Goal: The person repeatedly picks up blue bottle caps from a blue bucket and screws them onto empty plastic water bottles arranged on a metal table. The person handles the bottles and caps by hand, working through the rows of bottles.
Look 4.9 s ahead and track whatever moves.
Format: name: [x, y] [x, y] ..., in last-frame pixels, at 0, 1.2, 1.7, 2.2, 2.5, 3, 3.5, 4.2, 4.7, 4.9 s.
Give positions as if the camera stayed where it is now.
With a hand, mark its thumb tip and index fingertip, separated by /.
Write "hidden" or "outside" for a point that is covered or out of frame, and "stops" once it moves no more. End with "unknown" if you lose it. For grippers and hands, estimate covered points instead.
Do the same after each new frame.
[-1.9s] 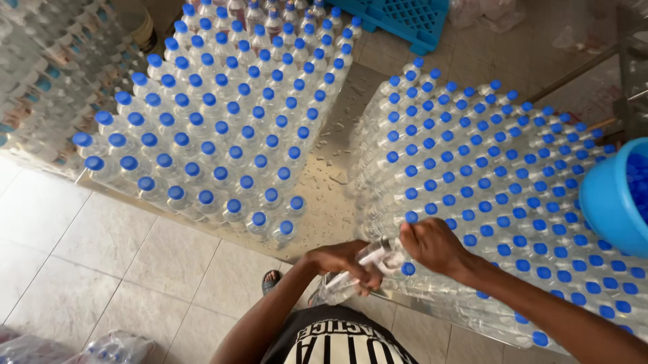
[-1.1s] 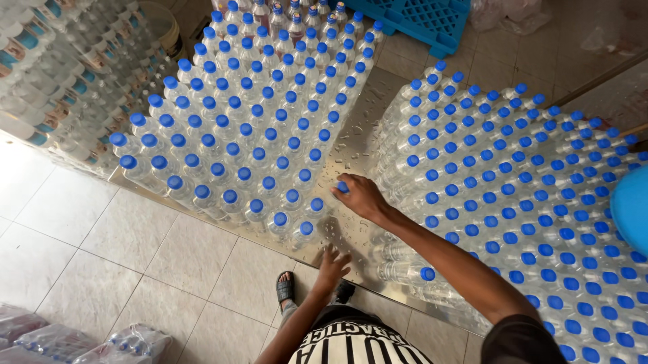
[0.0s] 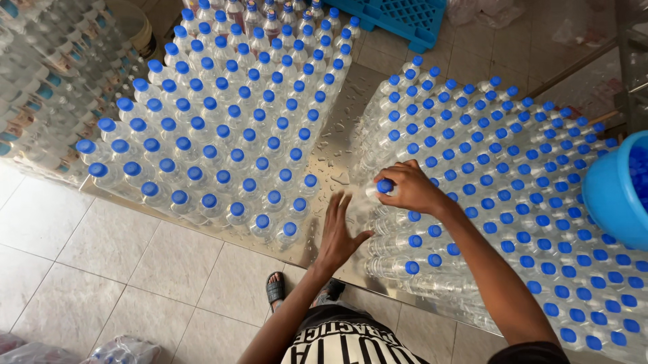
clear plastic bottle with blue cap: [373, 193] [354, 207] [367, 219] [339, 224] [353, 222] [382, 254] [392, 279] [398, 260] [352, 191] [330, 181]
left hand: [374, 231]/[350, 193] [376, 218]/[354, 204] [387, 239]/[370, 200] [361, 230]/[336, 221] [374, 238]/[349, 217] [381, 282]/[382, 243] [396, 310]/[407, 269] [422, 278]/[416, 255] [375, 216]/[335, 181] [352, 251]/[331, 224]
right hand: [377, 195]/[379, 183] [421, 218]/[413, 209] [410, 219]/[402, 202] [421, 243]/[415, 237] [414, 238]/[406, 228] [405, 249]/[421, 255] [424, 285]/[434, 281] [426, 214]/[445, 240] [357, 185]/[358, 183] [330, 174]/[336, 168]

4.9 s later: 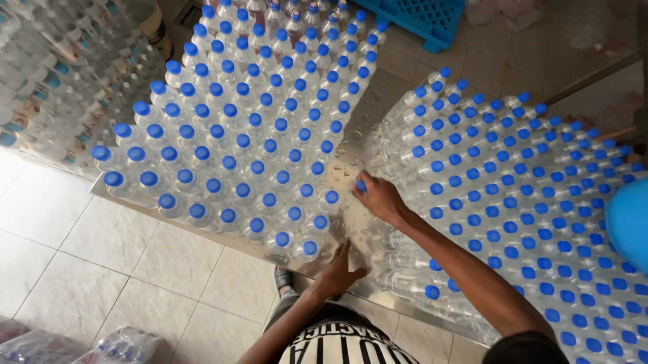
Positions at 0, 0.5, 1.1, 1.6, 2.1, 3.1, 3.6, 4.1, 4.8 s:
clear plastic bottle with blue cap: [351, 196] [338, 185] stops
clear plastic bottle with blue cap: hidden hidden [395, 186] [417, 236] [421, 252] [414, 262] [392, 209] [344, 163] [347, 166]
left hand: [371, 270]/[349, 238] [357, 270]/[352, 250] [381, 243]/[370, 217] [420, 259]/[412, 220] [417, 275]/[416, 236] [411, 289]/[408, 246] [403, 241]/[372, 189] [374, 276]/[364, 240] [377, 261]/[370, 233]
right hand: [352, 189]/[357, 182] [349, 169]/[352, 163] [401, 184]/[403, 175] [452, 240]/[438, 217] [452, 267]/[449, 237] [439, 236]/[462, 263] [403, 198]/[403, 193] [337, 158]/[348, 156] [396, 162]/[398, 156]

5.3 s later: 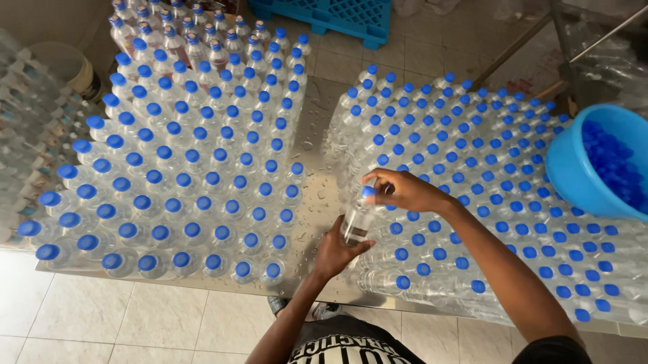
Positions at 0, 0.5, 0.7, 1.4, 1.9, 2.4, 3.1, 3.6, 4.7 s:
clear plastic bottle with blue cap: [358, 218] [331, 221] [337, 221] [366, 251] [369, 270] [365, 284] [339, 182] [299, 156] [300, 159]
left hand: [372, 244]/[355, 219] [356, 231]/[329, 223] [357, 235]/[339, 223] [369, 279]/[361, 239] [369, 301]/[371, 265] [364, 309]/[379, 283] [365, 249]/[330, 199] [341, 268]/[325, 233] [373, 233]/[354, 212]
right hand: [368, 200]/[365, 185] [403, 208]/[398, 203] [395, 206]/[388, 197] [398, 216]/[399, 236] [399, 254]/[403, 258] [398, 238]/[420, 264] [337, 166]/[343, 163] [288, 152]/[299, 146] [360, 189]/[355, 177]

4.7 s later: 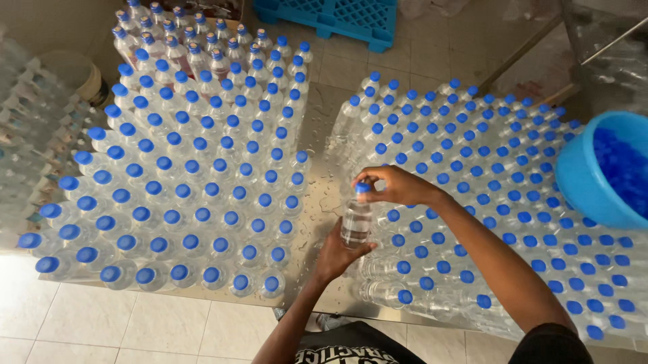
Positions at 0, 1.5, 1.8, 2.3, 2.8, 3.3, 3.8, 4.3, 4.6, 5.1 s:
clear plastic bottle with blue cap: [356, 217] [367, 271] [377, 287] [392, 298] [371, 220] [317, 148] [304, 146] stops
clear plastic bottle with blue cap: [346, 117] [346, 117] [346, 117] [346, 117] [346, 117] [346, 117] [336, 123] [338, 150] [354, 209] [340, 223]
left hand: [373, 245]/[355, 222] [365, 305]/[366, 264] [376, 319]/[382, 285] [392, 328]/[401, 312] [373, 244]/[352, 211] [356, 261]/[332, 216] [358, 266]/[344, 226] [352, 240]/[331, 208] [375, 237]/[342, 191] [360, 244]/[333, 224]
right hand: [360, 200]/[356, 188] [400, 269]/[396, 247] [404, 261]/[414, 267] [423, 261]/[439, 273] [377, 200]/[371, 196] [315, 139]/[322, 135] [337, 103]/[346, 100] [341, 149]/[341, 139] [359, 197]/[356, 182] [398, 193]/[391, 187]

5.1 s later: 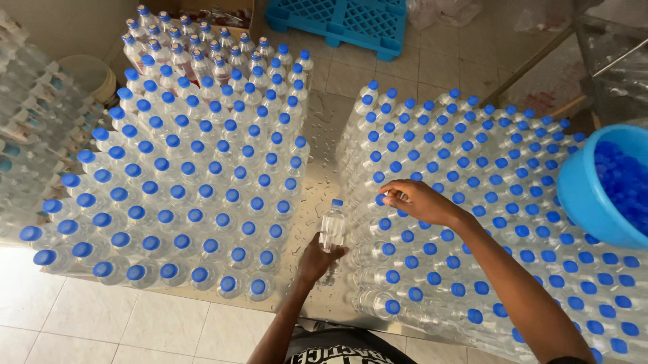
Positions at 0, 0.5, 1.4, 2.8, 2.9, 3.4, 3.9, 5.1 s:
clear plastic bottle with blue cap: [332, 230] [346, 252] [348, 298] [306, 133] stops
clear plastic bottle with blue cap: hidden hidden hidden hidden hidden [362, 134] [331, 163] [338, 226]
left hand: [350, 251]/[325, 230] [354, 286]/[344, 247] [335, 329]/[356, 310] [334, 264]/[311, 222] [335, 264]/[314, 223] [344, 273]/[332, 236] [338, 241]/[312, 205] [355, 246]/[331, 229]
right hand: [385, 201]/[380, 195] [366, 226]/[375, 231] [382, 290]/[381, 265] [301, 127]/[313, 129] [296, 128]/[307, 126] [362, 124]/[370, 118] [345, 166]/[341, 155] [409, 230]/[401, 225]

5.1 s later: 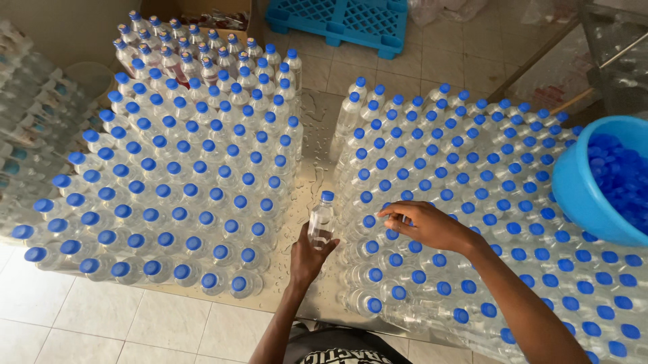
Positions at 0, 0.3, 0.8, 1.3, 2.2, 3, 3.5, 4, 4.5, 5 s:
clear plastic bottle with blue cap: [322, 221] [330, 225] [334, 233] [315, 234] [331, 256] [325, 288] [306, 296] [327, 215] [308, 116] [305, 117]
left hand: [338, 241]/[316, 224] [352, 245]/[319, 207] [353, 260]/[329, 225] [330, 255]/[312, 235] [331, 288]/[328, 243] [315, 315]/[333, 284] [293, 317]/[319, 306] [334, 238]/[307, 196] [317, 251]/[288, 210] [321, 260]/[303, 220]
right hand: [387, 223]/[381, 219] [376, 221]/[359, 194] [367, 230]/[354, 204] [374, 239]/[373, 228] [363, 251]/[350, 227] [346, 265]/[377, 272] [336, 253]/[351, 270] [320, 193]/[327, 199] [306, 106]/[316, 108] [336, 85]/[345, 87]

